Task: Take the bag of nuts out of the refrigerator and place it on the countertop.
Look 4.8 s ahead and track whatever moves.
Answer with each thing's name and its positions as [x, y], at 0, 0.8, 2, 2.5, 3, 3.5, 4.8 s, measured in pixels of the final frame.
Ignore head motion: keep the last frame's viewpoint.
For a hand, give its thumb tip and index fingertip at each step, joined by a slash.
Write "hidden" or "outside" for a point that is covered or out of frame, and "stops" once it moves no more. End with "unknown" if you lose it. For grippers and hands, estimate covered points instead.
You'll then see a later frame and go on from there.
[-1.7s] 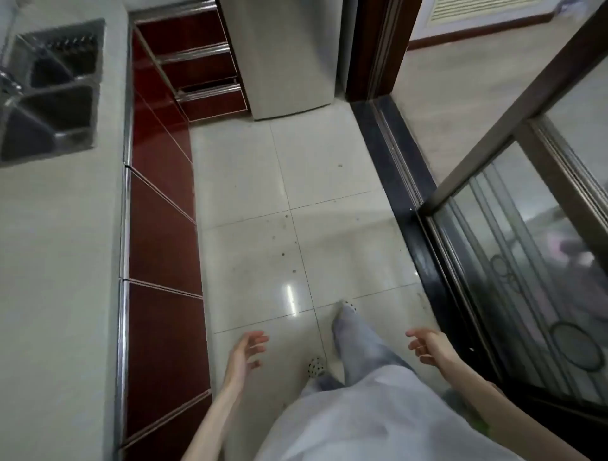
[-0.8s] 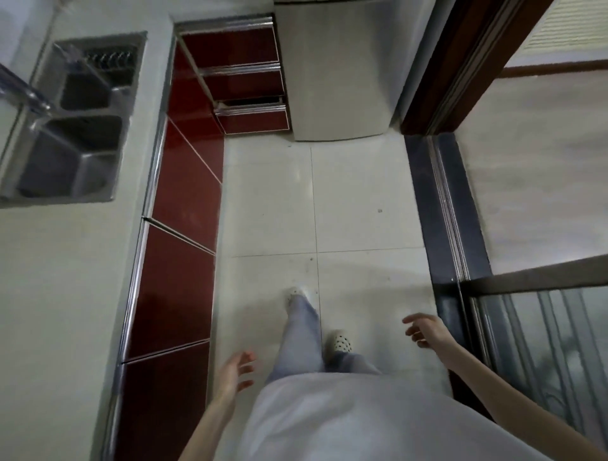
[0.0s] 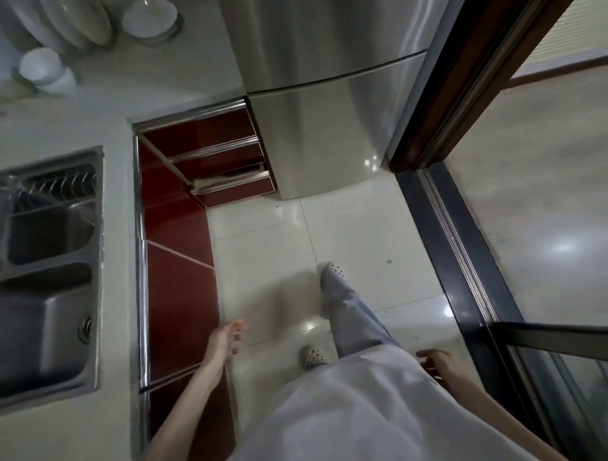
stainless steel upper refrigerator door: [333, 38] [333, 38] outside outside outside outside outside
left hand: [233, 327]/[245, 326] [227, 125]/[234, 123] outside outside outside outside/[372, 7] [587, 59]/[554, 77]
right hand: [431, 362]/[418, 360] [322, 110]/[311, 110] outside outside [271, 41]/[259, 32] [366, 81]/[357, 85] [574, 135]/[592, 118]

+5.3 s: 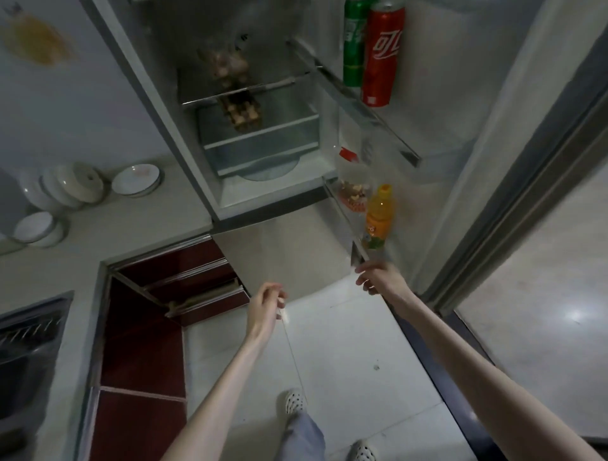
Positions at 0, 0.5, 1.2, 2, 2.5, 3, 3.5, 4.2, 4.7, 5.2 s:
stainless steel upper refrigerator door: [447, 138] [447, 138] [447, 138] [447, 138] [446, 117] [445, 124] [397, 126] [257, 83] [233, 86] [225, 162]
clear bag of nuts with red label: [352, 183] [352, 183] [354, 175] [403, 261] [475, 303] [484, 313] [355, 307] [217, 244] [206, 200] [199, 212]
left hand: [275, 291]/[283, 288] [254, 255]/[264, 253] [277, 225]/[286, 226] [431, 210]/[437, 213] [505, 235]/[520, 229] [474, 252]/[466, 258] [330, 248]/[318, 257] [185, 199]/[174, 198] [164, 163]/[166, 174] [148, 201]/[150, 198]
right hand: [368, 276]/[356, 273] [344, 174]/[349, 162] [363, 157]/[366, 157] [440, 238]/[431, 229] [504, 278]/[536, 240] [488, 283]/[492, 271] [358, 282]/[352, 282] [202, 218]/[202, 220] [188, 178]/[184, 176] [190, 195]/[193, 198]

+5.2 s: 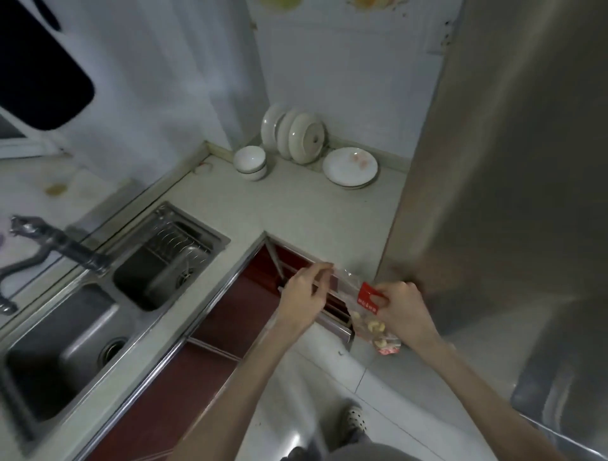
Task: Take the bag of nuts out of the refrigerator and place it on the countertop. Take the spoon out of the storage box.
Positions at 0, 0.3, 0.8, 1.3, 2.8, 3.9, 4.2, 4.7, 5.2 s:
clear bag of nuts with red label: [371, 316] [323, 308] [311, 229] [329, 215] hidden hidden hidden hidden hidden
left hand: [327, 274]/[333, 267] [267, 312]/[278, 307] [231, 286]/[241, 279] [219, 269]/[226, 262] outside outside outside outside outside
right hand: [379, 300]/[378, 308] [332, 297]/[330, 300] [325, 215]/[316, 219] [341, 199]/[341, 203] [179, 322]/[180, 333] [156, 459]/outside outside outside outside

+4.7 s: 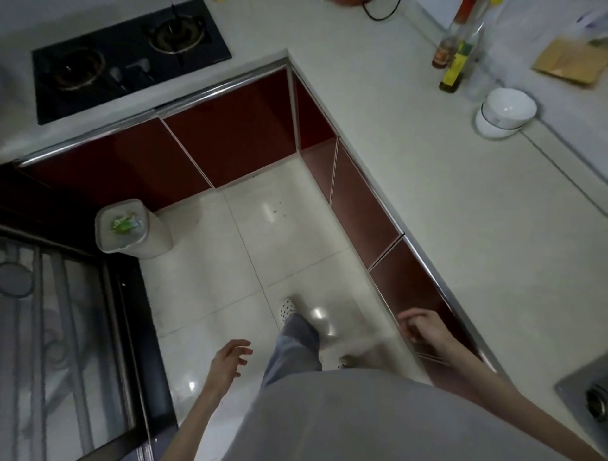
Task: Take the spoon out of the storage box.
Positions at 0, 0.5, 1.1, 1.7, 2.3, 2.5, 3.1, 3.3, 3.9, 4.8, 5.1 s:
white soup spoon with red pattern: hidden hidden outside outside outside outside outside outside outside [426, 23] [384, 104]
left hand: [239, 354]/[250, 347] [229, 229]/[239, 230] [269, 137]/[277, 141] [316, 88]/[323, 90] [350, 27]/[357, 30] [354, 24]/[362, 25] [357, 27]/[363, 28] [358, 27]/[365, 28] [354, 28]/[361, 30] [344, 47]/[348, 50] [339, 57]/[343, 62]
right hand: [415, 329]/[401, 323] [385, 317]/[371, 311] [385, 238]/[375, 231] [401, 154]/[400, 147] [435, 5]/outside outside outside outside outside [418, 28]/[408, 25] [374, 100]/[369, 98]

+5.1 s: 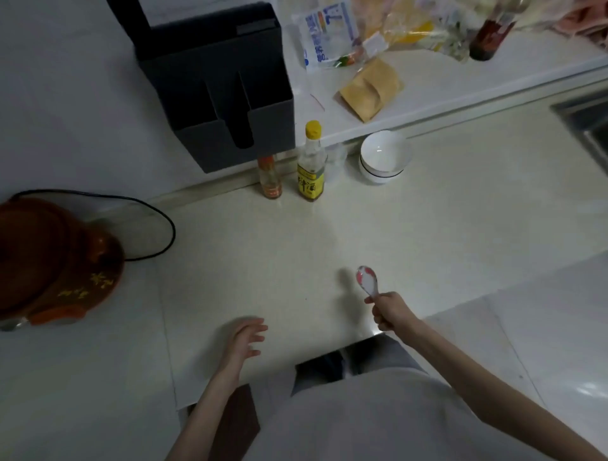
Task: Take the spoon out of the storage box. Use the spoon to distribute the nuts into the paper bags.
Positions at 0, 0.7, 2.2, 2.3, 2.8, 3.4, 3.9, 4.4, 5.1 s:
white soup spoon with red pattern: [368, 283] [493, 354] outside outside outside outside outside outside outside
left hand: [256, 328]/[264, 322] [342, 337]/[353, 339] [566, 282]/[569, 292] [587, 277]/[588, 286] outside outside outside outside outside
right hand: [376, 301]/[368, 305] [514, 384]/[499, 382] outside outside outside outside outside outside outside

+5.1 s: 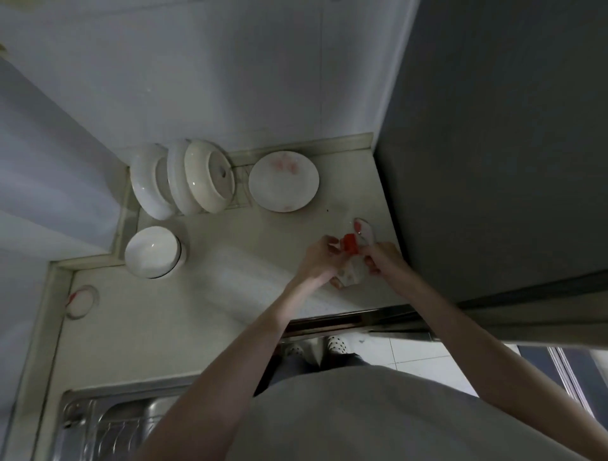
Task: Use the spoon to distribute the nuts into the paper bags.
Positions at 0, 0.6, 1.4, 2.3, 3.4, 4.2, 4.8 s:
clear bag of nuts with red label: [351, 263] [339, 261] [311, 258] [300, 264] [297, 264] hidden hidden
white soup spoon with red pattern: [365, 234] [333, 226] [311, 231] [320, 227] [252, 338] outside outside
left hand: [355, 247]/[342, 242] [342, 247]/[340, 245] [310, 250]/[297, 240] [284, 242]/[285, 239] [176, 446]/[183, 430] outside outside
right hand: [356, 246]/[358, 253] [332, 239]/[337, 241] [322, 247]/[323, 250] [330, 238]/[338, 243] [268, 332]/[278, 339] outside outside

